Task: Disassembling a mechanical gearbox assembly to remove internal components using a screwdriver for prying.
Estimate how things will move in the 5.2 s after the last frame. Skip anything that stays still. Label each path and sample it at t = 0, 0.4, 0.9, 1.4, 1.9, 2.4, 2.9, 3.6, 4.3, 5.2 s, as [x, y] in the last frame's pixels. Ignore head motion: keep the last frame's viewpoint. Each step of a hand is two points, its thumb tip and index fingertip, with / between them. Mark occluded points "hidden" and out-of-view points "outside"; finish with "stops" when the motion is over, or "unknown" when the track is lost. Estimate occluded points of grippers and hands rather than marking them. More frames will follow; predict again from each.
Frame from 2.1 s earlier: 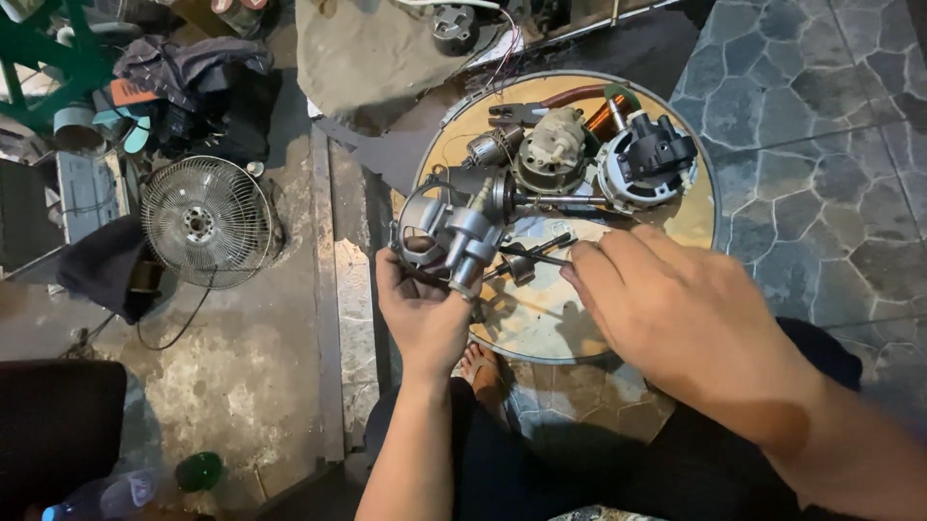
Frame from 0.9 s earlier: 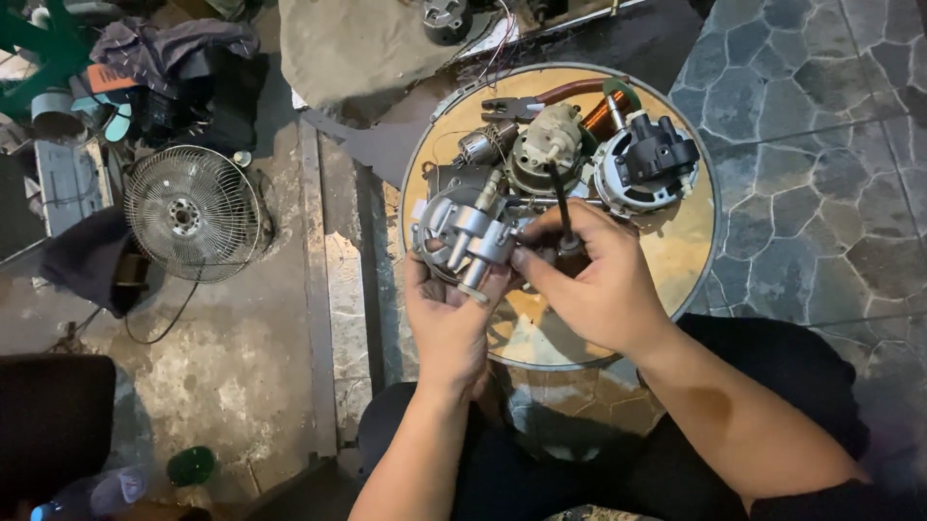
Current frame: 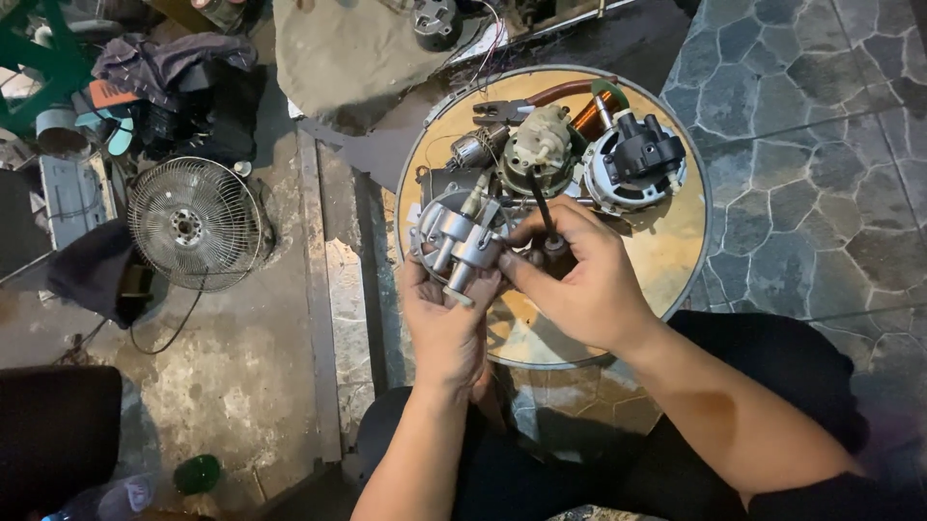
brown-handled screwdriver: [550, 232] [539, 243] [543, 247] [547, 253] [550, 258] [543, 269] [549, 262] [546, 269] [562, 264] [555, 269]

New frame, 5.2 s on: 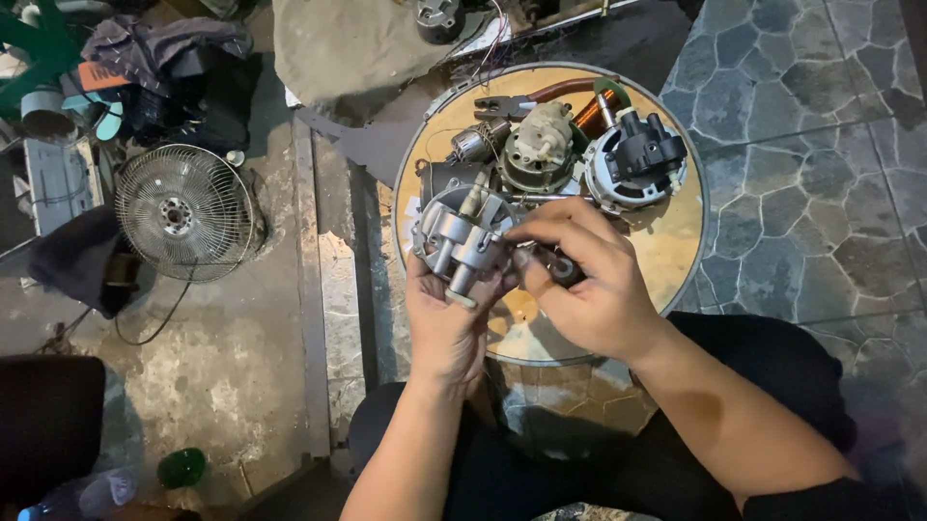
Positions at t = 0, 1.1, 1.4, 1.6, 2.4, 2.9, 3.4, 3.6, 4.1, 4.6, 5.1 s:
brown-handled screwdriver: [558, 265] [561, 259] [564, 262] [565, 263] [564, 267] [645, 279] [640, 271] [660, 262] [613, 266] hidden hidden
round vented metal motor end cap: [439, 221] [445, 226] [446, 224] [447, 224] [438, 226] [404, 225] [418, 246] [422, 267] [438, 307] [485, 239] [455, 247]
silver gearbox housing: [469, 243] [479, 247] [477, 247] [480, 248] [472, 244] [432, 229] [456, 250] [462, 273] [479, 313] [536, 245] [503, 239]
greasy gear shaft: [474, 197] [484, 202] [481, 201] [484, 203] [475, 196] [433, 185] [464, 207] [468, 232] [493, 281] [546, 201] [502, 197]
left hand: [503, 272]/[452, 235] [506, 271]/[453, 241] [505, 273]/[453, 239] [509, 274]/[457, 234] [501, 271]/[447, 237] [459, 271]/[405, 233] [474, 286]/[419, 259] [478, 311]/[426, 282] [503, 349]/[446, 320] [549, 275]/[494, 252] [503, 270]/[458, 245]
right hand: [522, 251]/[512, 238] [519, 253]/[525, 242] [514, 260]/[522, 235] [523, 254]/[527, 244] [526, 246]/[524, 233] [610, 288]/[613, 265] [616, 294]/[618, 265] [660, 289]/[657, 258] [619, 310]/[611, 265] [584, 275]/[592, 262] [594, 268]/[596, 240]

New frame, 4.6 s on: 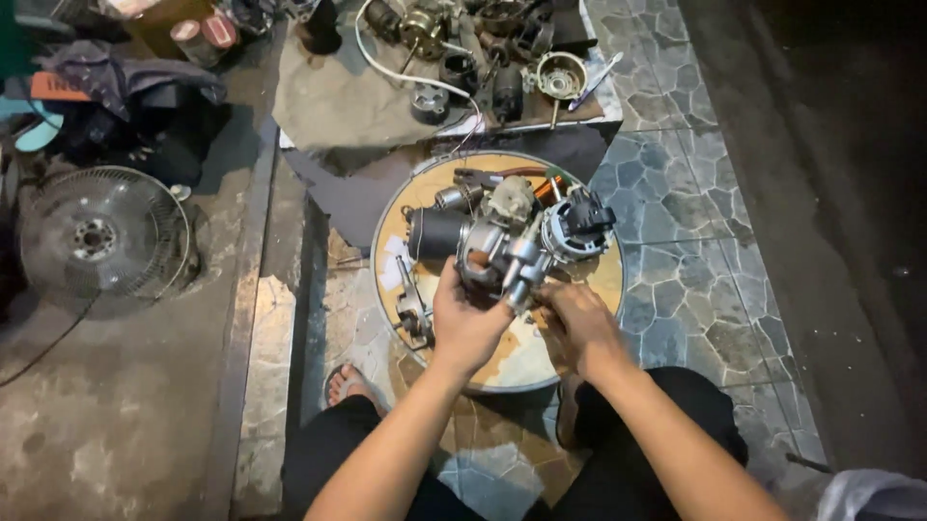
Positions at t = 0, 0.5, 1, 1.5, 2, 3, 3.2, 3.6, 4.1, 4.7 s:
round vented metal motor end cap: [482, 258] [453, 265] [468, 266] [453, 255] [463, 266] [472, 250] [470, 249] [447, 252] stops
silver gearbox housing: [523, 265] [495, 260] [525, 261] [549, 268] [547, 284] [504, 307] [497, 307] [502, 295] [502, 294] [499, 287]
greasy gear shaft: [533, 232] [497, 227] [520, 234] [544, 236] [547, 256] [515, 312] [507, 310] [513, 286] [511, 282] [551, 272]
left hand: [531, 289]/[488, 270] [493, 286]/[455, 264] [501, 293]/[470, 267] [476, 277]/[448, 267] [473, 279]/[452, 258] [514, 332]/[498, 273] [515, 336]/[500, 275] [491, 314]/[492, 264] [480, 318]/[490, 264] [500, 316]/[484, 261]
right hand: [540, 313]/[544, 305] [558, 294]/[561, 272] [533, 279]/[541, 236] [572, 264]/[546, 224] [570, 277]/[547, 239] [523, 320]/[524, 253] [530, 304]/[523, 250] [518, 308]/[528, 286] [516, 295]/[529, 286] [569, 276]/[579, 264]

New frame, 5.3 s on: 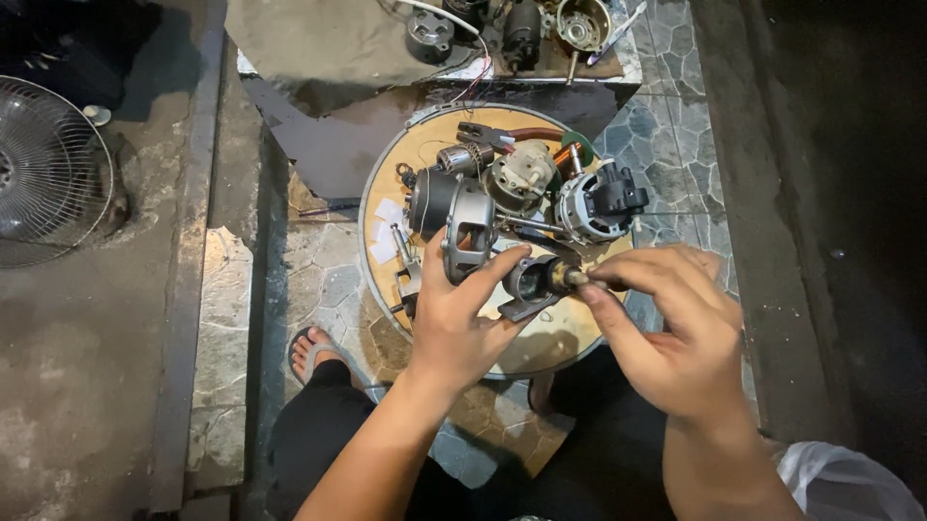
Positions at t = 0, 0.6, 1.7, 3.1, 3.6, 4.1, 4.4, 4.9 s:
round vented metal motor end cap: [469, 232] [487, 242] [485, 244] [511, 253] [497, 243] [498, 237] [495, 238] [484, 231]
silver gearbox housing: [530, 285] [540, 293] [545, 305] [552, 332] [541, 330] [535, 331] [540, 331] [526, 317]
greasy gear shaft: [572, 278] [572, 288] [578, 290] [587, 316] [574, 321] [578, 326] [583, 326] [562, 294]
left hand: [522, 297]/[519, 251] [538, 309]/[536, 263] [555, 325]/[540, 276] [536, 343]/[546, 296] [546, 346]/[545, 291] [551, 360]/[544, 295] [543, 341]/[549, 295] [534, 335]/[517, 286]
right hand: [584, 286]/[597, 276] [580, 303]/[598, 290] [601, 300]/[593, 290] [583, 335]/[577, 291] [582, 326]/[599, 333] [596, 337]/[598, 326] [586, 340]/[592, 336] [565, 299]/[567, 269]

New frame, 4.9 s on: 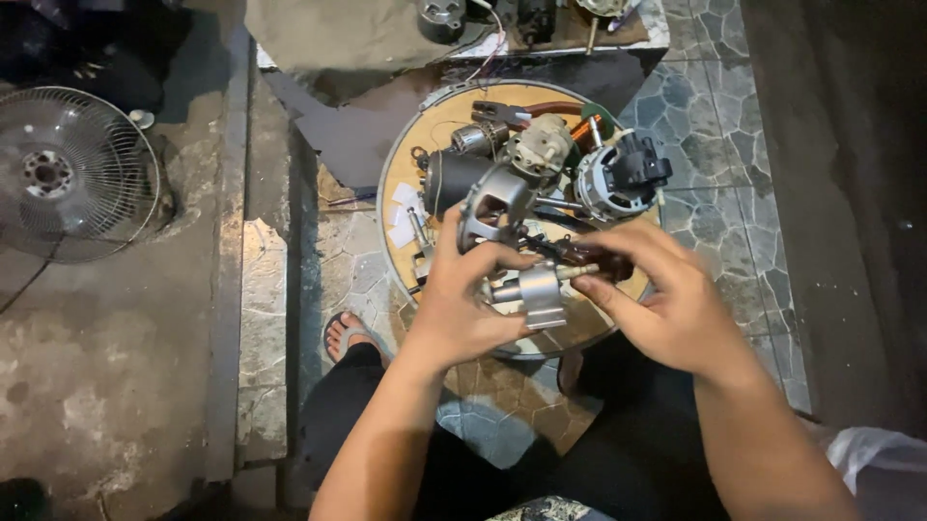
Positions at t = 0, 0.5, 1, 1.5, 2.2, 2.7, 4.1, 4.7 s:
round vented metal motor end cap: [494, 210] [499, 216] [512, 210] [496, 198] [510, 212] [522, 210] [625, 222] [516, 304]
silver gearbox housing: [539, 295] [548, 300] [533, 306] [527, 294] [520, 301] [518, 301] [495, 287] [403, 226]
greasy gear shaft: [575, 271] [577, 285] [565, 289] [561, 280] [557, 291] [558, 294] [540, 316] [443, 222]
left hand: [548, 313]/[529, 264] [557, 313]/[535, 260] [553, 327]/[535, 269] [542, 318]/[521, 257] [545, 332]/[525, 266] [548, 337]/[529, 270] [489, 329]/[525, 269] [399, 239]/[398, 206]
right hand: [578, 276]/[579, 244] [578, 270]/[568, 289] [579, 282]/[568, 287] [573, 280]/[564, 268] [576, 285]/[574, 311] [576, 301]/[566, 310] [588, 285]/[635, 175] [503, 349]/[506, 281]

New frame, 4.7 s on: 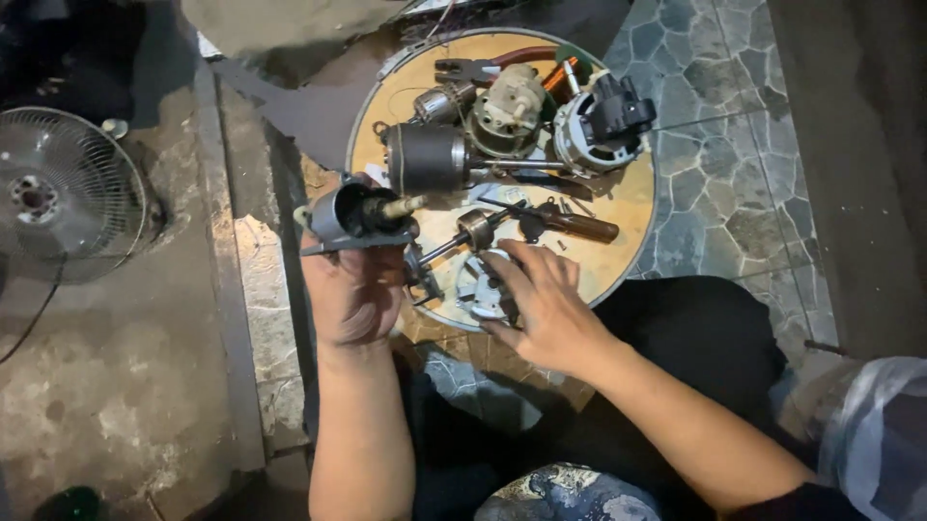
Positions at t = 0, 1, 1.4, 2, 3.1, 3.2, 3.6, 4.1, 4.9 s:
brown-handled screwdriver: [553, 219] [554, 197] [544, 199] [517, 191] hidden hidden hidden hidden hidden
silver gearbox housing: [352, 219] [421, 202] [422, 205] [448, 217] [484, 243] [483, 243] [483, 245] [486, 258] [493, 264]
greasy gear shaft: [395, 208] [453, 180] [454, 182] [484, 215] [543, 251] [545, 254] [547, 246] [555, 256] [565, 261]
dark gearbox cover plate: [536, 223] [536, 223] [536, 223] [527, 225] [526, 238] [518, 245] [513, 251] [518, 256] [524, 262]
left hand: [347, 235]/[345, 197] [432, 232]/[378, 187] [431, 233]/[379, 186] [444, 243]/[412, 173] [486, 266]/[485, 203] [489, 267]/[487, 205] [488, 268]/[487, 206] [498, 285]/[495, 223] [507, 300]/[505, 231]
right hand: [493, 326]/[487, 256] [564, 220]/[568, 199] [560, 220]/[564, 201] [554, 253]/[546, 228] [549, 230]/[534, 213] [540, 232]/[526, 216] [519, 297]/[525, 206] [516, 295]/[529, 229] [524, 300]/[532, 236]

